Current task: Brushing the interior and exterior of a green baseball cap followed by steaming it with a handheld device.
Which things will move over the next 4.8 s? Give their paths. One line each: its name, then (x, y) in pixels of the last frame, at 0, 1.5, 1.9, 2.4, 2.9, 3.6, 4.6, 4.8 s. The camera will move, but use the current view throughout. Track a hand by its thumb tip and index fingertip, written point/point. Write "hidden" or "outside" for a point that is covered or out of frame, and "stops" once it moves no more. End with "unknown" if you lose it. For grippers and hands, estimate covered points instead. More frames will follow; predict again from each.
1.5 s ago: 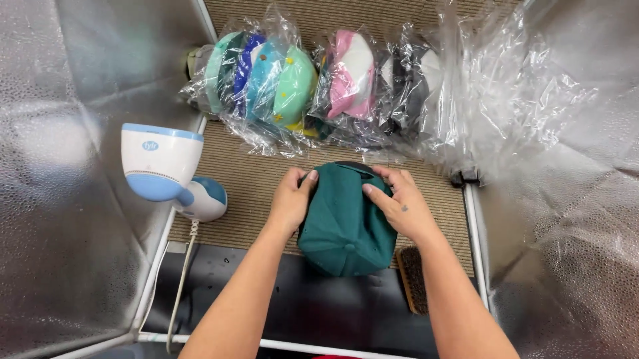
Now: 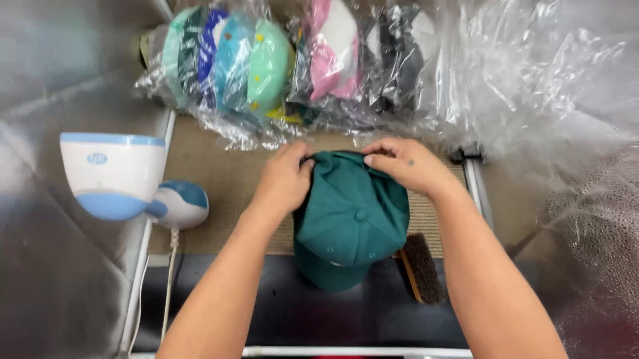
left hand: (311, 162)/(310, 156) (326, 142)/(322, 152) (283, 141)/(274, 146) (311, 258)/(308, 267) (305, 266)/(305, 277) (285, 240)/(284, 232) (327, 163)/(329, 167) (319, 137)/(313, 129)
right hand: (366, 161)/(364, 154) (360, 149)/(350, 146) (355, 148)/(350, 147) (355, 153)/(350, 156) (399, 195)/(382, 181) (374, 155)/(373, 154) (341, 160)/(339, 167) (376, 131)/(370, 126)

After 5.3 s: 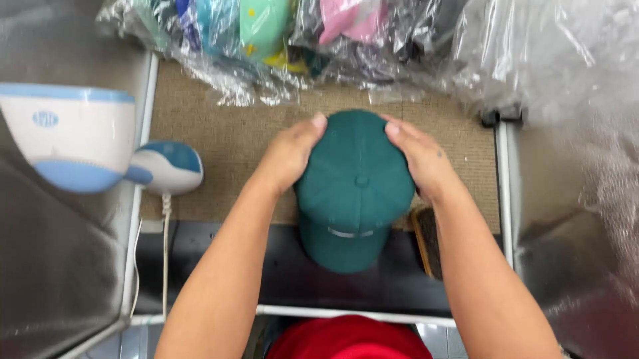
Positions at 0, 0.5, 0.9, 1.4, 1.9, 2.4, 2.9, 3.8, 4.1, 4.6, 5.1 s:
green baseball cap: (353, 189) (352, 195) (347, 200) (347, 207) (346, 200) (344, 207) (343, 205) (344, 200) (348, 197) stops
wooden bristle brush: (427, 242) (427, 242) (427, 242) (433, 258) (424, 197) (342, 180) (341, 175) (382, 185) (367, 119) (394, 102) (384, 115)
left hand: (328, 119)/(326, 121) (316, 225)/(298, 216) (315, 228)/(310, 229) (354, 252)/(339, 232) (375, 231)/(355, 212) (377, 234)/(362, 210) (375, 229)/(359, 210) stops
right hand: (377, 124)/(370, 116) (397, 176)/(400, 159) (409, 179)/(408, 166) (420, 235)/(426, 213) (429, 232)/(439, 185) (353, 202)/(331, 186) (351, 198)/(339, 178) (392, 211)/(385, 184) (372, 120)/(367, 123) (388, 117)/(397, 97) (381, 116)/(384, 114)

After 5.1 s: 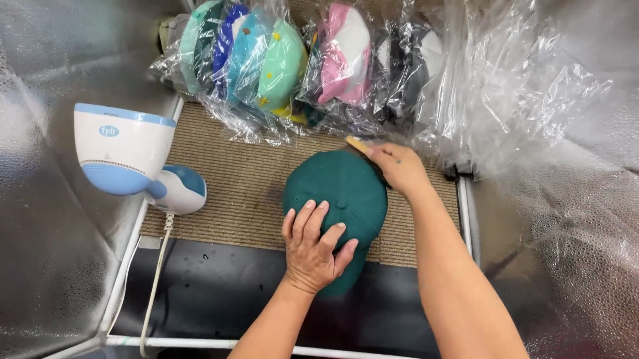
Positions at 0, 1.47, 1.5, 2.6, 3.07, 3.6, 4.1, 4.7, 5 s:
green baseball cap: (335, 214) (333, 223) (334, 214) (332, 215) (328, 232) (330, 219) stops
wooden bristle brush: (367, 151) (395, 228) (401, 219) (385, 179) (361, 190) (332, 136) (319, 141) (296, 179) (286, 209)
left hand: (356, 244)/(342, 226) (352, 244)/(341, 224) (352, 244)/(341, 224) (351, 245)/(341, 228) (350, 209)/(350, 180) (339, 149)/(331, 139) (336, 154)/(310, 147) (300, 198)/(293, 173) (288, 233)/(271, 204)
right hand: (365, 151)/(368, 151) (400, 220)/(403, 213) (407, 222)/(413, 211) (396, 183)/(395, 172) (358, 201)/(393, 172) (329, 222)/(354, 201) (331, 223)/(353, 204) (367, 166)/(359, 154) (361, 167)/(357, 153)

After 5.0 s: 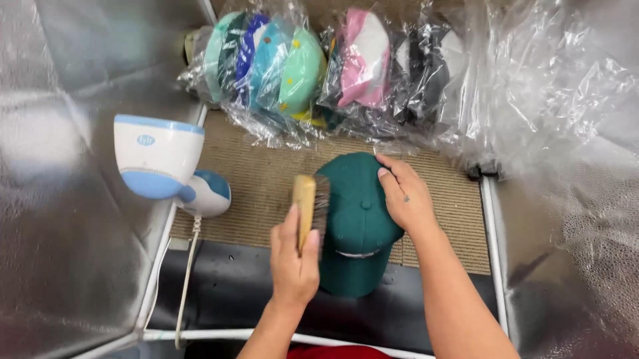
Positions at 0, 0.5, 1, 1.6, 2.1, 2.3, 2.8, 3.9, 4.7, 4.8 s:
wooden bristle brush: (310, 213) (315, 194) (311, 186) (323, 155) (386, 162) (363, 168) (300, 186) (295, 233) (344, 217) (296, 190)
left hand: (312, 237)/(295, 209) (324, 216)/(307, 188) (318, 213)/(308, 184) (329, 171)/(320, 147) (392, 171)/(414, 157) (327, 154)/(323, 162) (306, 209)/(295, 185) (281, 227)/(289, 213) (346, 242)/(325, 200) (304, 202)/(280, 190)
right hand: (383, 171)/(378, 156) (384, 171)/(379, 157) (360, 232)/(383, 208) (350, 240)/(378, 214) (349, 241)/(377, 215) (349, 238)/(378, 212) (391, 202)/(394, 206) (360, 161)/(360, 149) stops

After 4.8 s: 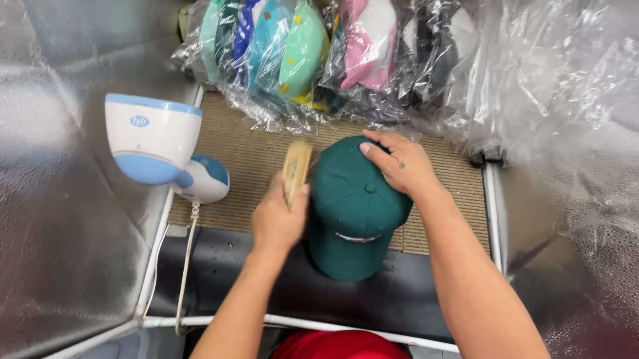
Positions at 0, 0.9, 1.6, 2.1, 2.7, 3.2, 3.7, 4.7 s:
wooden bristle brush: (297, 176) (374, 197) (398, 156) (425, 182) (423, 194) (378, 146) (411, 182) (395, 239)
left hand: (306, 188)/(281, 175) (378, 243)/(359, 210) (373, 236)/(358, 213) (349, 216)/(345, 190) (346, 142)/(344, 135) (344, 138)/(341, 134) (355, 140)/(358, 121) (359, 142)/(360, 132)
right hand: (365, 146)/(366, 135) (376, 221)/(370, 192) (402, 172)/(408, 150) (430, 194)/(440, 175) (429, 188)/(432, 182) (383, 165)/(387, 143) (412, 207)/(430, 181) (402, 248)/(405, 232)

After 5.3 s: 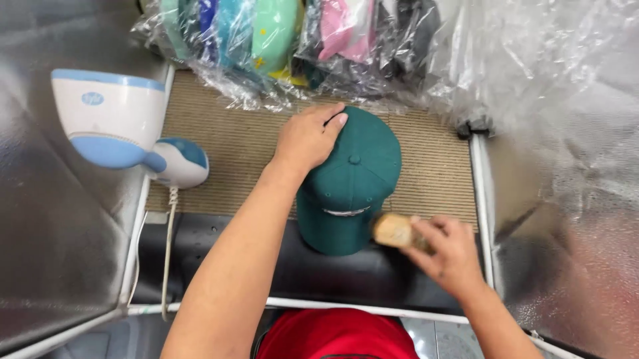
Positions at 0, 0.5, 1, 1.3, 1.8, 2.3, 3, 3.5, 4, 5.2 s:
wooden bristle brush: (405, 232) (311, 242) (381, 211) (344, 218) (411, 155) (414, 153) (393, 135) (404, 182) (448, 180) (448, 180)
left hand: (343, 112)/(341, 104) (339, 116)/(340, 106) (337, 109)/(338, 100) (338, 111)/(339, 102) (336, 113)/(336, 102) (336, 113)/(333, 102) (334, 113)/(330, 105) (333, 109)/(328, 102) (349, 106)/(333, 111) (339, 220)/(303, 200)
right hand: (407, 248)/(413, 221) (321, 255)/(317, 235) (386, 219)/(388, 200) (348, 237)/(353, 205) (405, 170)/(422, 144) (407, 171)/(424, 141) (393, 133)/(398, 117) (402, 170)/(400, 172) (406, 181)/(400, 175) (355, 126)/(353, 120)

